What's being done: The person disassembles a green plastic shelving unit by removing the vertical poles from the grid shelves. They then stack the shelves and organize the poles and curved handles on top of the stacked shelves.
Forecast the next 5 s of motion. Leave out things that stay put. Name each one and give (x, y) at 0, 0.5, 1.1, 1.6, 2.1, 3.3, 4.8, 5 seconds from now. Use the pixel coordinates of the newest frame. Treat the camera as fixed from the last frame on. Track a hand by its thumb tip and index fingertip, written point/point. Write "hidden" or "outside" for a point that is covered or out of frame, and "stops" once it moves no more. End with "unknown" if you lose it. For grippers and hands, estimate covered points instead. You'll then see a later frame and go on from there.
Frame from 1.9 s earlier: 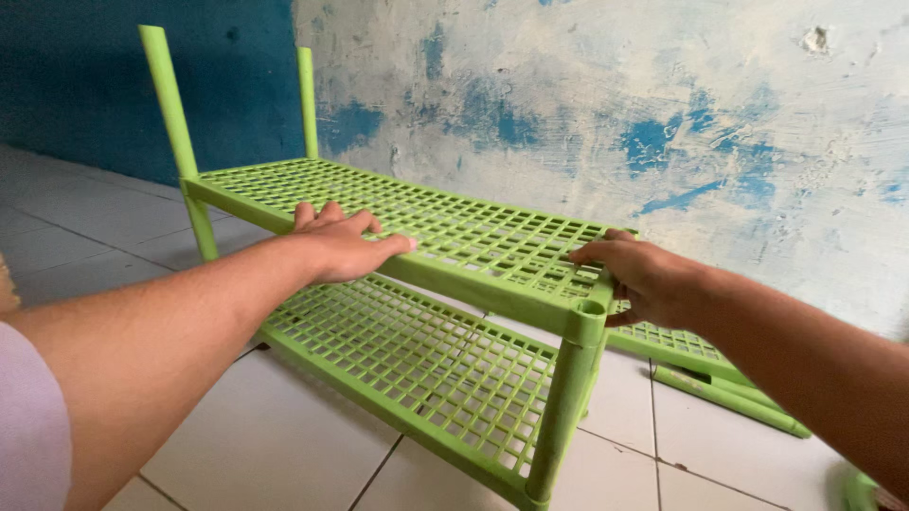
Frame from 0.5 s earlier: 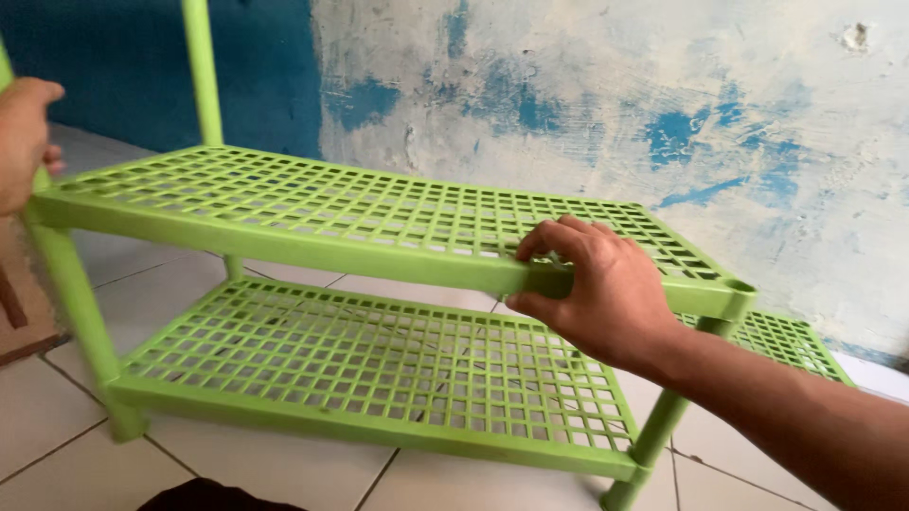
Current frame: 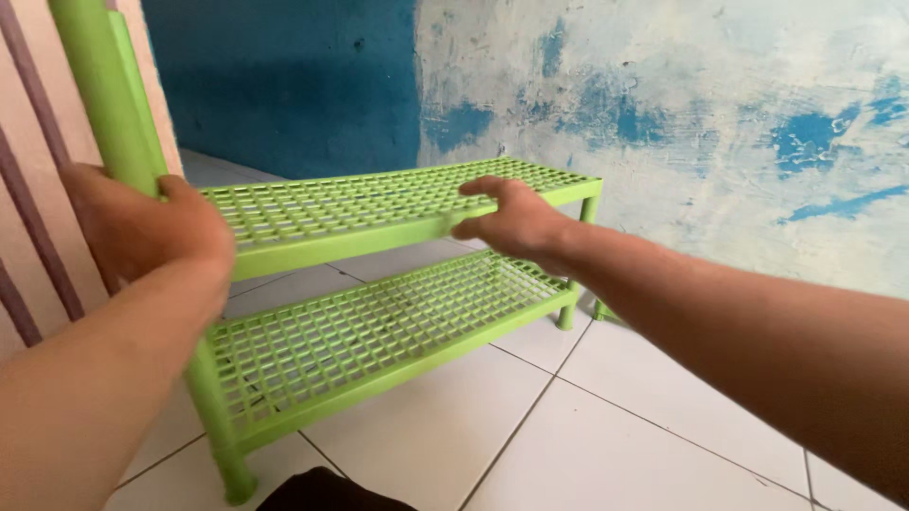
green plastic grid shelf: (391, 206) (538, 211) (616, 218) (633, 228) (587, 228) (581, 225) (580, 210) (575, 210)
green grid shelf with legs and posts: (391, 334) (549, 338) (672, 383) (654, 391) (635, 389) (624, 372) stops
green plastic pole: (102, 78) (753, 115) outside outside outside outside outside outside
green plastic pole: (139, 99) (455, 134) (590, 148) (619, 165) (722, 183) (718, 174) stops
left hand: (162, 182)/(106, 168) (694, 304)/(645, 224) (512, 145)/(487, 144) (555, 214)/(557, 206) (661, 241)/(630, 215) (682, 282)/(660, 250) (665, 259)/(634, 225) (657, 258)/(636, 233)
right hand: (462, 237)/(466, 196) (623, 163)/(624, 182) (777, 194)/(843, 205) (811, 201)/(877, 216) (826, 173)/(835, 197) (814, 181)/(870, 201) (862, 290)/(871, 308) (875, 288)/(889, 277)

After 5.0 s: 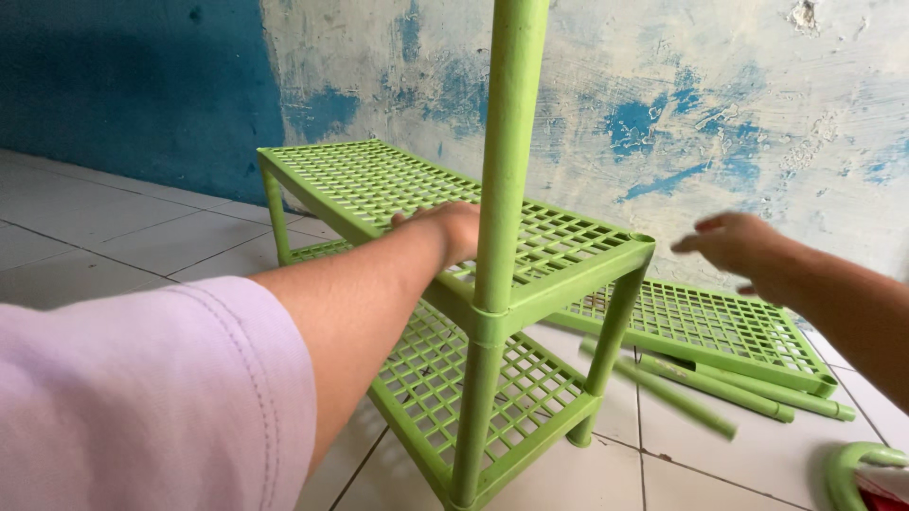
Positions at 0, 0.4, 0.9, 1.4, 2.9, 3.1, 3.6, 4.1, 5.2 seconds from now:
green plastic pole: (507, 142) (507, 142) (511, 122) (515, 140) (630, 134) (630, 139) (630, 133) (634, 138) (651, 138)
left hand: (503, 241)/(488, 218) (526, 252)/(543, 227) (475, 243)/(452, 239) (497, 237)/(476, 230) (536, 214)/(505, 219) (539, 225)/(510, 231) (548, 225)/(511, 230) (548, 228)/(511, 239) (555, 225)/(511, 227)
right hand: (671, 251)/(683, 240) (523, 187)/(501, 174) (441, 201)/(458, 245) (462, 170)/(471, 223) (561, 180)/(578, 215) (558, 174)/(589, 215) (562, 183)/(588, 219) (566, 190)/(597, 208) (589, 156)/(614, 192)

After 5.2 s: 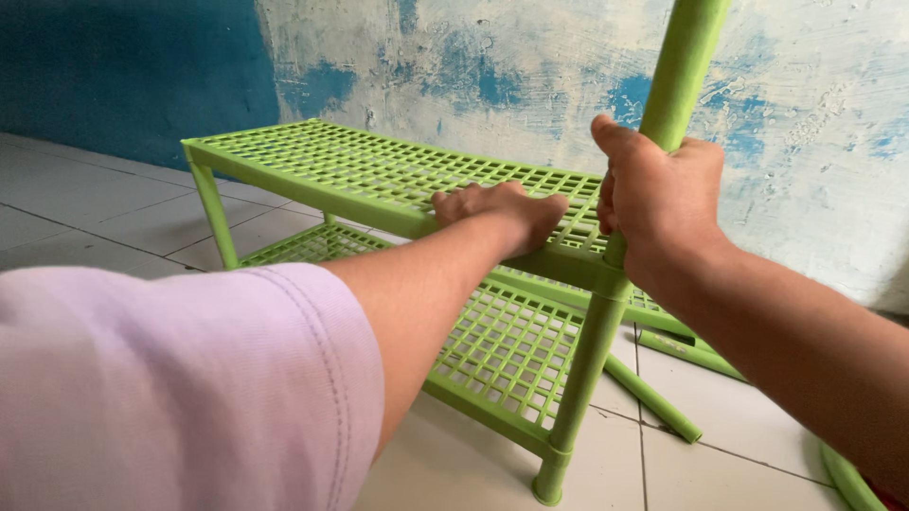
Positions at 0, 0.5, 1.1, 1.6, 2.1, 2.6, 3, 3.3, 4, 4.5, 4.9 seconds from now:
green plastic grid shelf: (412, 173) (403, 171) (406, 172) (404, 169) (407, 177) (408, 174) (400, 176) (398, 171) (404, 171) (387, 154) (365, 165)
green grid shelf with legs and posts: (476, 334) (476, 334) (476, 334) (476, 334) (476, 334) (476, 334) (476, 334) (476, 334) (399, 291) (382, 295) (350, 294)
green plastic pole: (670, 99) hidden (641, 113) (661, 62) hidden (748, 85) (685, 283) (688, 404) stops
left hand: (558, 201)/(511, 203) (566, 201)/(516, 207) (563, 199)/(518, 204) (564, 201)/(516, 202) (569, 202)/(518, 204) (556, 200)/(514, 198) (551, 200)/(514, 200) (546, 197)/(518, 202) (603, 309)/(568, 298) (550, 324)/(546, 336) (484, 325)/(474, 330)
right hand: (598, 124)/(625, 163) (575, 145)/(644, 166) (585, 142)/(646, 162) (597, 138)/(613, 176) (597, 145)/(634, 172) outside/(811, 35) (661, 294)/(670, 309) (689, 202)/(691, 193) (542, 296)/(518, 222) (516, 251)/(508, 198) (561, 161)/(552, 146)

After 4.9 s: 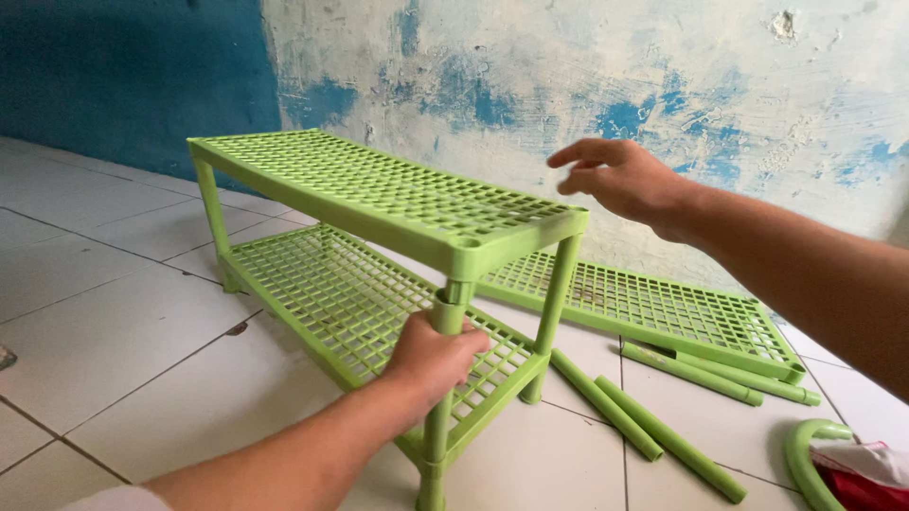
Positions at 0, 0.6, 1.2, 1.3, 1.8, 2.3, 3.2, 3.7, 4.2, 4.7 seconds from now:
green plastic grid shelf: (376, 185) (348, 193) (360, 119) (359, 150) (389, 194) (407, 193) (392, 158) (239, 148) (227, 182) (297, 177)
green grid shelf with legs and posts: (362, 305) (380, 348) (341, 297) (341, 309) (394, 325) (394, 325) (381, 323) (249, 359) (245, 325) (284, 311)
left hand: (485, 336)/(475, 342) (546, 324)/(496, 280) (546, 332)/(527, 307) (540, 333)/(516, 301) (611, 265)/(566, 268) (400, 217)/(406, 236) (551, 213)/(491, 167) (381, 207)/(350, 182) (271, 265)/(294, 204) (234, 278)/(297, 208)
right hand: (559, 185)/(551, 170) (521, 233)/(512, 247) (508, 58)/(499, 91) (511, 100)/(501, 122) (573, 185)/(560, 202) (609, 180)/(605, 198) (566, 165)/(541, 178) (329, 256)/(315, 250) (411, 227)/(392, 251) (459, 177)/(442, 207)

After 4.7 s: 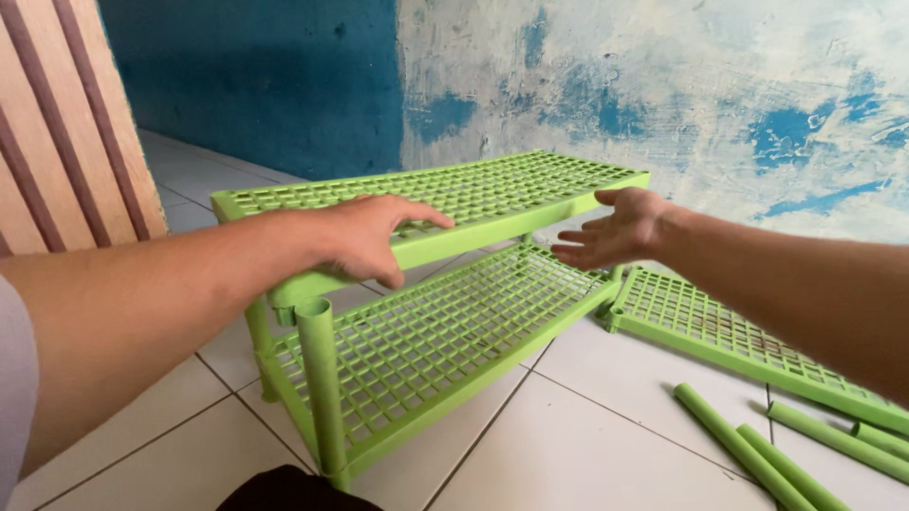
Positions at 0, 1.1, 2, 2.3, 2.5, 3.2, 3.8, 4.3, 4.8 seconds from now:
green plastic grid shelf: (447, 196) (447, 197) (560, 206) (537, 186) (542, 203) (520, 214) (563, 144) (590, 237) (786, 143)
green grid shelf with legs and posts: (447, 326) (496, 330) (516, 312) (499, 302) (510, 316) (502, 349) (493, 295) (480, 309) (480, 309)
left hand: (396, 288)/(451, 226) (613, 252)/(559, 196) (639, 340)/(540, 279) (634, 327)/(594, 297) (630, 335)/(603, 309) (657, 379)/(624, 332) (701, 327)/(670, 283) (504, 259)/(549, 240) (588, 146)/(590, 171)
right hand: (601, 199)/(576, 229) (729, 224)/(709, 243) (690, 247)/(648, 279) (658, 237)/(646, 248) (663, 242)/(646, 253) (703, 269)/(654, 280) (764, 88)/(742, 133) (774, 192)/(797, 198) outside

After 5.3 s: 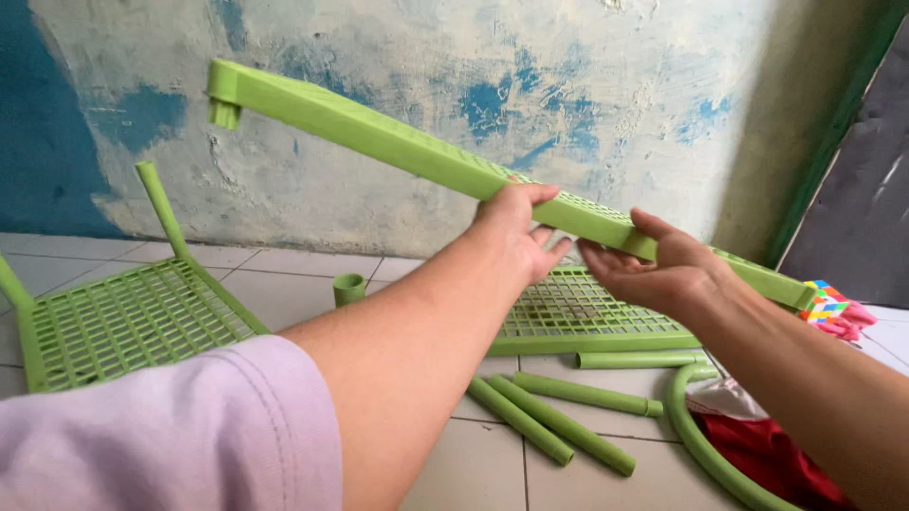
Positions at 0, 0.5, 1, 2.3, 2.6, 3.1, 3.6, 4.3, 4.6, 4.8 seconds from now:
green plastic grid shelf: (511, 185) (622, 227) (602, 283) (572, 244) (574, 283) (546, 286) (397, 353) stops
green grid shelf with legs and posts: (142, 326) (142, 326) (142, 326) (142, 326) (142, 326) (142, 326) (264, 390) (202, 345) (215, 302) (231, 282)
left hand: (552, 188)/(528, 179) (520, 281)/(512, 298) (501, 319)/(495, 329) (492, 308)/(486, 315) (510, 328)/(497, 332) (499, 296)/(492, 303) (339, 152)/(349, 158) (360, 492)/(296, 442) (329, 336)/(201, 322) (330, 323)/(220, 287)
right hand: (642, 213)/(608, 228) (702, 249)/(689, 264) (669, 319)/(681, 335) (650, 273)/(637, 290) (637, 316)/(632, 324) (570, 298)/(580, 317) (394, 359)/(402, 365) (269, 361)/(283, 402) (308, 202)/(323, 241) (336, 189)/(354, 211)

